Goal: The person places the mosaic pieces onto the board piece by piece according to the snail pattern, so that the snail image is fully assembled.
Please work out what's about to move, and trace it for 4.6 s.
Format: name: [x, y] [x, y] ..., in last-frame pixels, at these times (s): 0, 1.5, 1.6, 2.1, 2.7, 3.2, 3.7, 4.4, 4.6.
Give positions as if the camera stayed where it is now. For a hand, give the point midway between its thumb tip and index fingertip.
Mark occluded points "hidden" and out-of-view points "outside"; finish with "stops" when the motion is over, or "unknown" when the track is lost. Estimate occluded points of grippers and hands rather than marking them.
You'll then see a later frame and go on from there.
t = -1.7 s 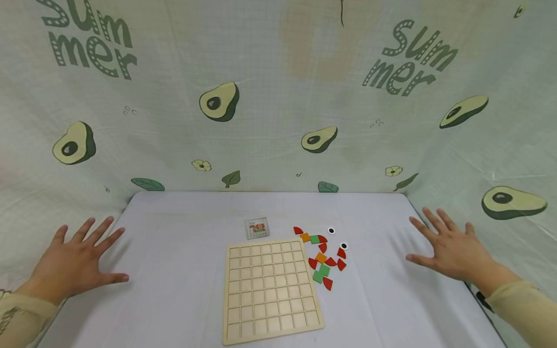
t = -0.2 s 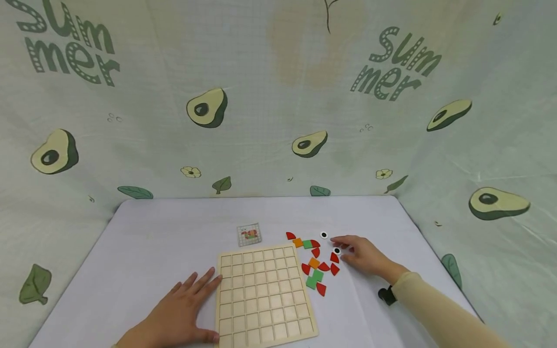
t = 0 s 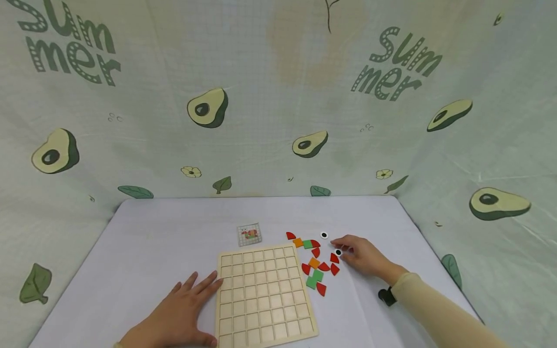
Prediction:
white eye tile with black dot: [339, 252] [334, 245] [329, 244] [270, 251] [241, 256] [239, 267] stops
right hand: [339, 253] [334, 250] [328, 249] [268, 256] [237, 262] [234, 273] [234, 277] [237, 274] [240, 272]

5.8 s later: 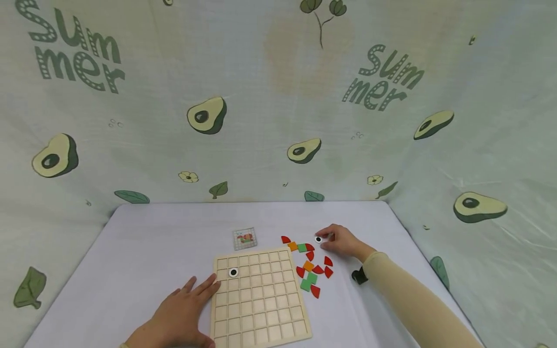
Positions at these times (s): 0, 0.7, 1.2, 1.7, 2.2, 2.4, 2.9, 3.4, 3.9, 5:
white eye tile with black dot: [319, 239] [319, 240] [324, 240] [327, 243] [328, 243] [328, 243] [315, 241] [279, 248] [251, 264] [244, 271]
right hand: [321, 243] [321, 244] [325, 244] [328, 246] [329, 248] [329, 247] [315, 245] [279, 252] [250, 269] [246, 269]

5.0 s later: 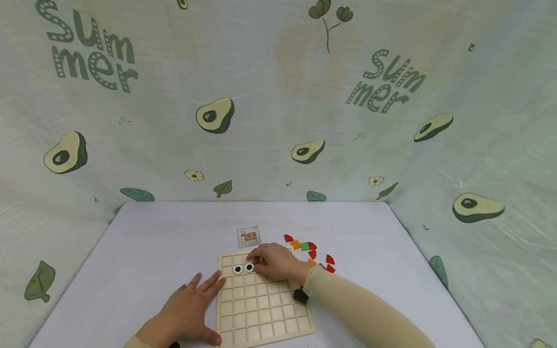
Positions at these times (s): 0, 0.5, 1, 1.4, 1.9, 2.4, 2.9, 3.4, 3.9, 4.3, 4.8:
right hand: [251, 266] [279, 252] [326, 247] [332, 252] [328, 252] [321, 249] [319, 247] [319, 248] [316, 256] [319, 257] [318, 261]

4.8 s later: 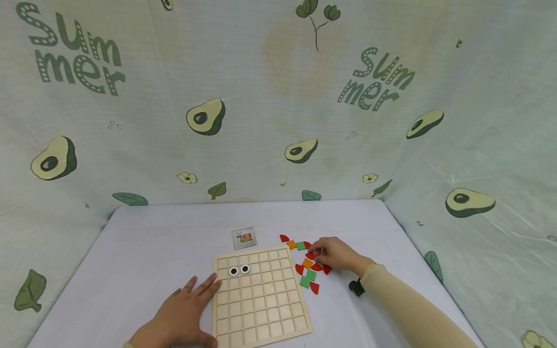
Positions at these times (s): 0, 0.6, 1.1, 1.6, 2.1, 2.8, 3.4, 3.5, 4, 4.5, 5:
red quarter-circle tile: [310, 255] [310, 256] [313, 255] [313, 254] [313, 254] [313, 254] [312, 257] [312, 257] [313, 258] [300, 252] [253, 274]
right hand: [313, 260] [313, 260] [314, 260] [314, 260] [314, 260] [313, 260] [313, 260] [314, 260] [315, 262] [301, 256] [255, 277]

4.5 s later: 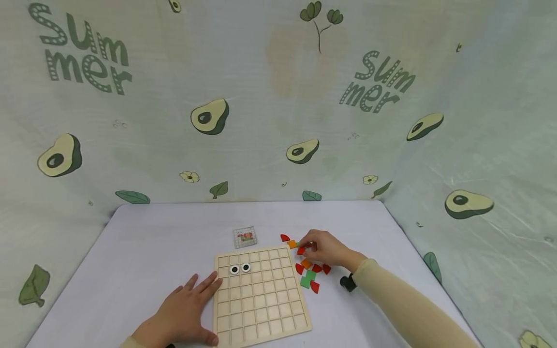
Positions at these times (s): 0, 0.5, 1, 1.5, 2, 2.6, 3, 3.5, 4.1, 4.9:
red quarter-circle tile: [301, 251] [254, 273] [241, 274] [232, 282] stops
right hand: [302, 255] [256, 275] [242, 278] [232, 286] [232, 285] [233, 285] [256, 271] [322, 257] [329, 263] [328, 263]

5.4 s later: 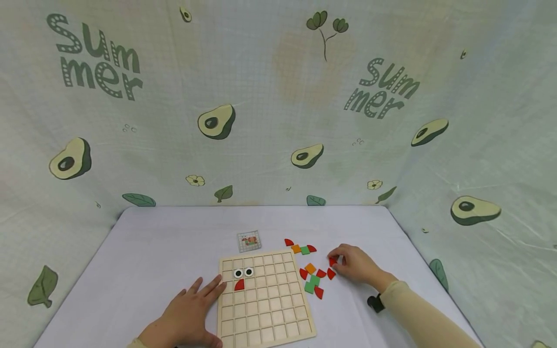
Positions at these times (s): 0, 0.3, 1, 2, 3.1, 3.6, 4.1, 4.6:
red quarter-circle tile: [332, 261] [331, 261] [327, 258] [265, 271] [249, 283] stops
right hand: [332, 267] [331, 266] [326, 264] [263, 276] [249, 287] [260, 281] [296, 264] [318, 264]

